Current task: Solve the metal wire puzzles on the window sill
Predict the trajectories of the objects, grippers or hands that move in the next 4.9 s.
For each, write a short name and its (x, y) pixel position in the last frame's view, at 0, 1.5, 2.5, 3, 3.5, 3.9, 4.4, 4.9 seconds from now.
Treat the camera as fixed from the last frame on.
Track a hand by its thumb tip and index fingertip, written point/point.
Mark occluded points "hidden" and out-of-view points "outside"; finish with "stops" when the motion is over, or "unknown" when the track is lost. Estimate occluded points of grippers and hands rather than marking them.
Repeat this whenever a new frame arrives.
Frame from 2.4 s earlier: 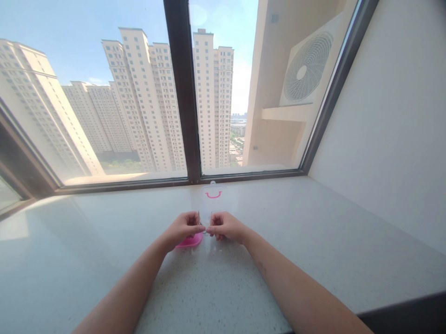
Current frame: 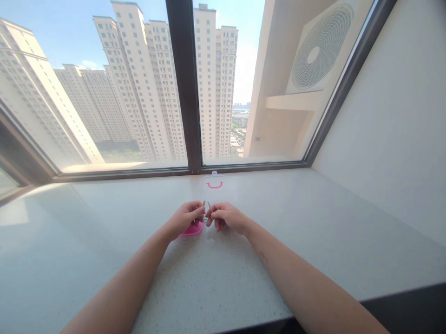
left hand: (207, 208)/(203, 216) (207, 210)/(205, 216) (208, 216)/(208, 214) stops
right hand: (214, 217)/(208, 217) (212, 222)/(207, 219) (212, 222)/(208, 216) (210, 227)/(208, 219) stops

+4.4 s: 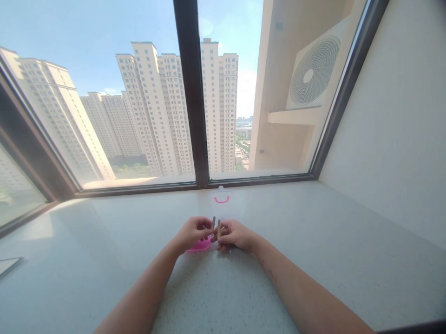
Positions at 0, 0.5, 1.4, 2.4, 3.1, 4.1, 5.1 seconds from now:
slim metal clip: (213, 224) (214, 223) (193, 207) (212, 217) (214, 219) stops
slim metal clip: (219, 227) (220, 227) (222, 221) (218, 220) (221, 221) stops
left hand: (214, 233)/(215, 230) (217, 231)/(215, 230) (197, 214)/(195, 210) (216, 223)/(213, 222) (218, 226)/(216, 226) (217, 226)/(214, 226) (219, 227)/(219, 224)
right hand: (219, 243)/(215, 235) (220, 242)/(214, 232) (222, 233)/(216, 228) (218, 231)/(217, 227) (220, 233)/(220, 230) stops

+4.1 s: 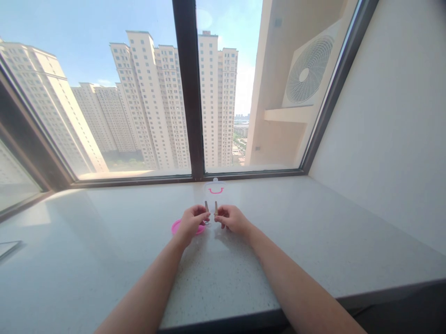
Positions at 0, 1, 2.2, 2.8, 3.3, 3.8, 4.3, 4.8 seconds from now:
slim metal clip: (216, 209) (215, 207) (214, 209) (214, 208) (212, 207) (204, 205) stops
left hand: (210, 214)/(208, 214) (212, 215)/(213, 212) (213, 215)/(211, 210) (210, 212)/(209, 205) (214, 214)/(212, 215) (209, 209)/(208, 212) stops
right hand: (214, 219)/(216, 218) (215, 217)/(215, 216) (215, 219)/(213, 208) (216, 217)/(212, 204) (214, 217)/(210, 210) (227, 193)/(229, 186) (225, 202)/(224, 198) (224, 203)/(223, 204)

